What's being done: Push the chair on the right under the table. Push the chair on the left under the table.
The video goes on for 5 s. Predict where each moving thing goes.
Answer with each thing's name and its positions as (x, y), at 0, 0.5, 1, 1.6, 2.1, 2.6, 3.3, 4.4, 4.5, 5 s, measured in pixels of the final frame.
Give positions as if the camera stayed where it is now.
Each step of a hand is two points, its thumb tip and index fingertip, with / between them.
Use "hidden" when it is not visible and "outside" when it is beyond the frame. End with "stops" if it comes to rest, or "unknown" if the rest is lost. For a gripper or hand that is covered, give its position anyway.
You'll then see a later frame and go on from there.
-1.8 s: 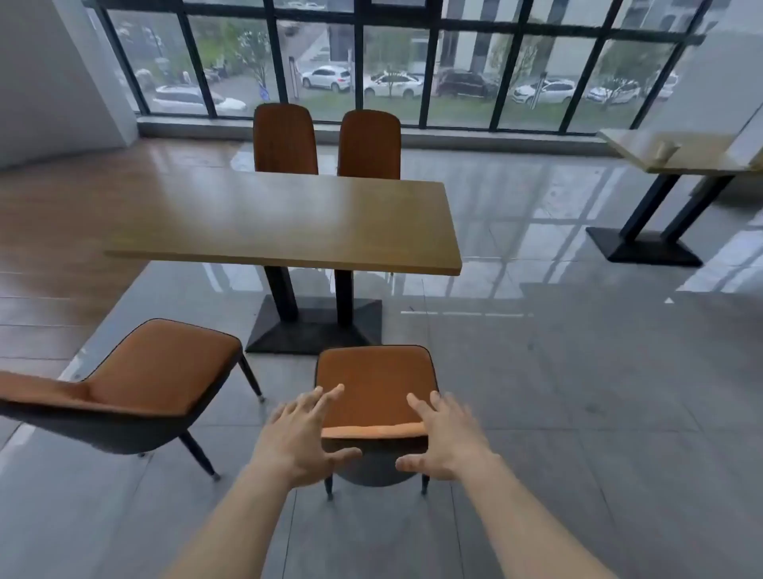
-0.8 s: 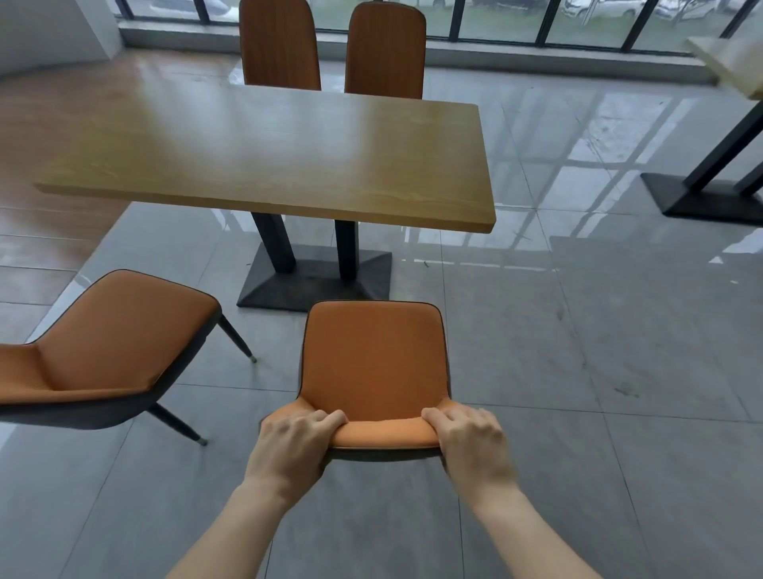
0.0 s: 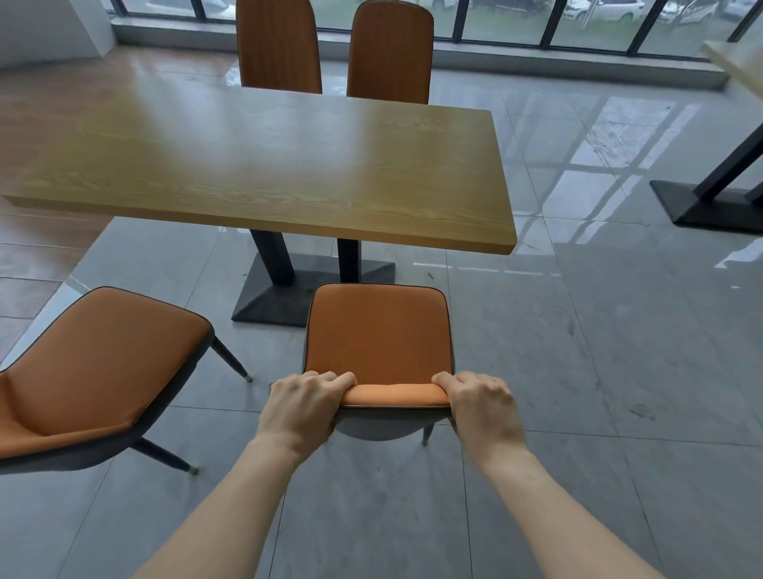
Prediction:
orange chair with grey back: (380, 361) (378, 339) stops
orange chair with grey back: (89, 380) (89, 380) (89, 380) (89, 380) (89, 380) (89, 380) (89, 380) (83, 382) (89, 378) (135, 333)
left hand: (326, 412)/(344, 396) (324, 370)/(340, 358) (334, 366)/(346, 351) (332, 367)/(343, 351) (338, 365)/(336, 301) (20, 491)/(12, 378) outside outside outside outside
right hand: (470, 423)/(447, 398) (462, 381)/(440, 363) (460, 370)/(441, 357) (457, 379)/(439, 366) (406, 382)/(425, 328) (142, 502)/(197, 391) outside outside outside outside

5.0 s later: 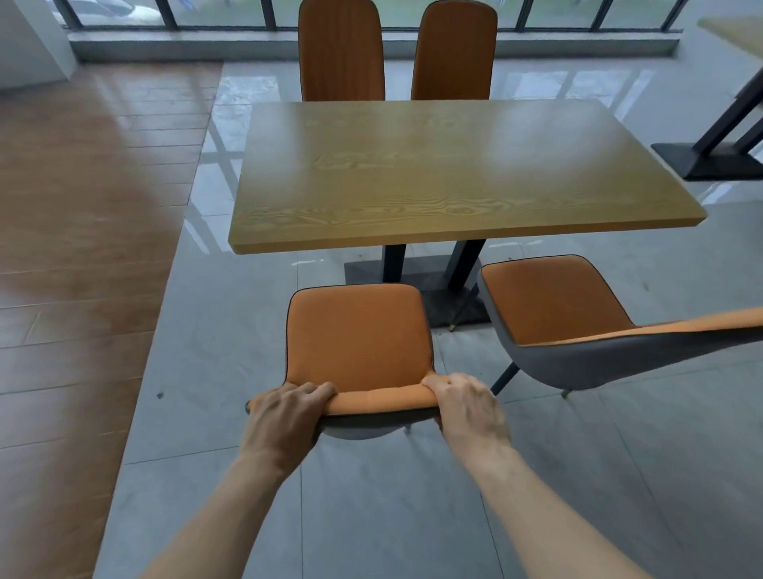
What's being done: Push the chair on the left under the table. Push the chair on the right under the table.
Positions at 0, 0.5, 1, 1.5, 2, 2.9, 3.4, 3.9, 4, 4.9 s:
orange chair with grey back: (359, 362) (367, 337) (364, 337) (367, 224) stops
left hand: (306, 429)/(322, 410) (322, 389)/(336, 369) (346, 386)/(333, 345) (128, 284)/(125, 228) (42, 159)/(39, 120) outside outside outside outside outside
right hand: (443, 409)/(427, 388) (449, 367)/(433, 358) (399, 386)/(419, 333) (168, 290)/(238, 235) (81, 171)/(142, 138) outside outside outside outside outside

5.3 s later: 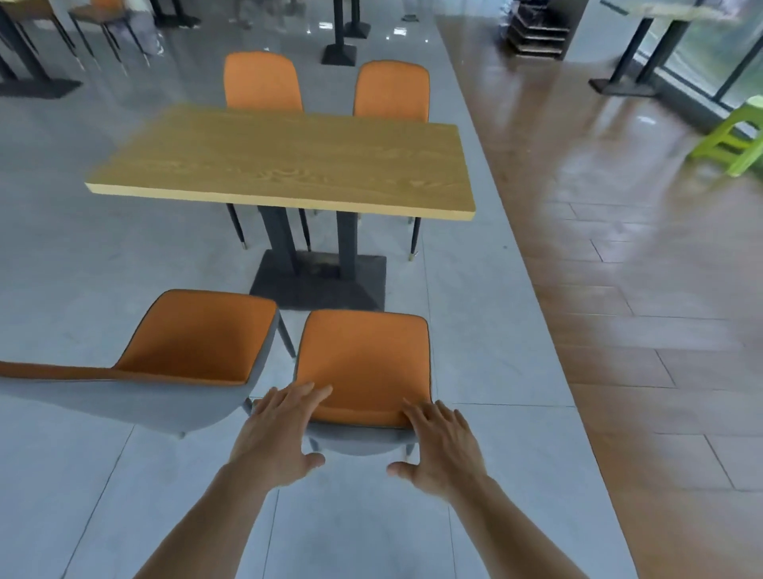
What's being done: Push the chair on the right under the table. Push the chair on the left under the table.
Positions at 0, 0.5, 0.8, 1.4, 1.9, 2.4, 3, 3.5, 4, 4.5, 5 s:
orange chair with grey back: (362, 382) (357, 361) (367, 329) (376, 289) (379, 287) (383, 287) (382, 291) stops
orange chair with grey back: (179, 362) (179, 362) (179, 362) (179, 362) (179, 362) (179, 362) (179, 362) (179, 362) (179, 362) (153, 354) (186, 300)
left hand: (329, 452)/(329, 379) (290, 419)/(313, 388) (316, 362)/(336, 343) (336, 296)/(350, 279) (340, 286)/(355, 272) (346, 290)/(362, 276) (349, 289)/(360, 271) (296, 266)/(287, 238) (18, 329)/(45, 295) outside/(35, 355) (66, 320)/(86, 296)
right hand: (386, 465)/(404, 399) (410, 426)/(397, 403) (426, 363)/(417, 351) (430, 304)/(420, 294) (437, 300)/(427, 287) (444, 298)/(434, 285) (436, 298)/(430, 285) (316, 273)/(346, 248) (30, 344)/(113, 313) (108, 390)/(111, 368) (168, 305)/(161, 297)

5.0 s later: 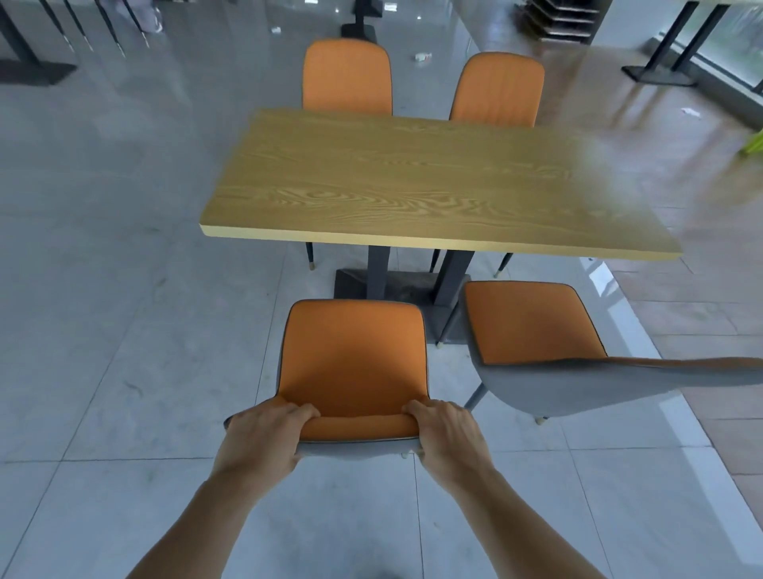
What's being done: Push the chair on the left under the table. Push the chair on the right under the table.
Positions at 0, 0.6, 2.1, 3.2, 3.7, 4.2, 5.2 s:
orange chair with grey back: (353, 380) (353, 352) (344, 358) (323, 349) stops
left hand: (296, 470)/(312, 429) (295, 408)/(313, 371) (273, 420)/(293, 381) (374, 395)/(371, 313) (660, 389)/(645, 322) (625, 378)/(649, 356) (597, 372)/(626, 360)
right hand: (427, 435)/(409, 420) (417, 376)/(400, 365) (406, 379)/(385, 367) (455, 401)/(480, 348) (696, 404)/(708, 338) (731, 382)/(702, 363) (721, 395)/(690, 367)

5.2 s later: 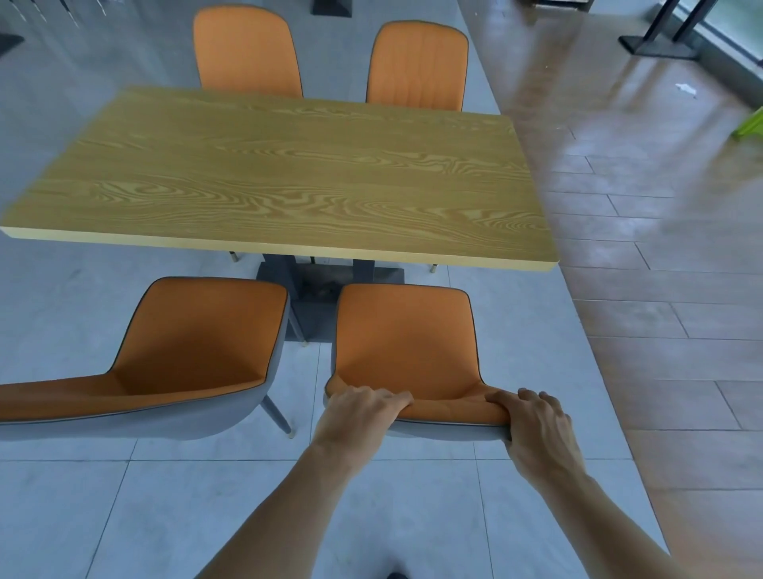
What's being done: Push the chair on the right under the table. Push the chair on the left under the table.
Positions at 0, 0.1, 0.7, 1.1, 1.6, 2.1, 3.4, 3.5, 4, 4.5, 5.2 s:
orange chair with grey back: (408, 363) (409, 363) (442, 156) stops
left hand: (364, 414)/(403, 399) (366, 420)/(405, 401) (426, 461)/(405, 381) (563, 464)/(514, 356) outside/(742, 271) (710, 160)/(665, 134) outside outside outside outside (445, 13)/(449, 23)
right hand: (518, 442)/(494, 406) (518, 441)/(495, 406) (475, 464)/(504, 390) (603, 467)/(619, 372) outside (730, 161)/(715, 132) outside outside outside outside (424, 17)/(417, 21)

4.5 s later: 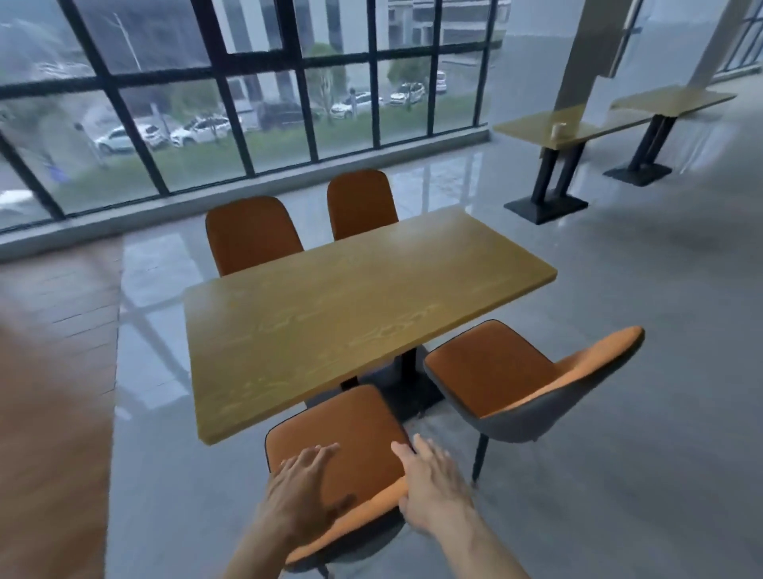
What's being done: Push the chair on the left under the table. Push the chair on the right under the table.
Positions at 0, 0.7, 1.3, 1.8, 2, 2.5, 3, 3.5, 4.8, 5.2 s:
orange chair with grey back: (348, 472) (348, 472) (362, 470) (376, 470) (375, 468) (370, 465) stops
left hand: (361, 491)/(340, 433) (349, 556)/(319, 484) (355, 544)/(360, 503) (374, 547)/(379, 512) (387, 572)/(386, 523) (369, 552)/(372, 516) (370, 538)/(373, 509) (424, 525)/(383, 476) (613, 388)/(581, 353) (577, 385)/(580, 361)
right hand: (411, 491)/(396, 434) (389, 520)/(377, 450) (431, 500)/(405, 483) (451, 496)/(424, 480) (451, 480)/(418, 469) (442, 480)/(412, 465) (443, 480)/(416, 460) (462, 500)/(453, 434) (633, 364)/(601, 333) (625, 353)/(600, 341)

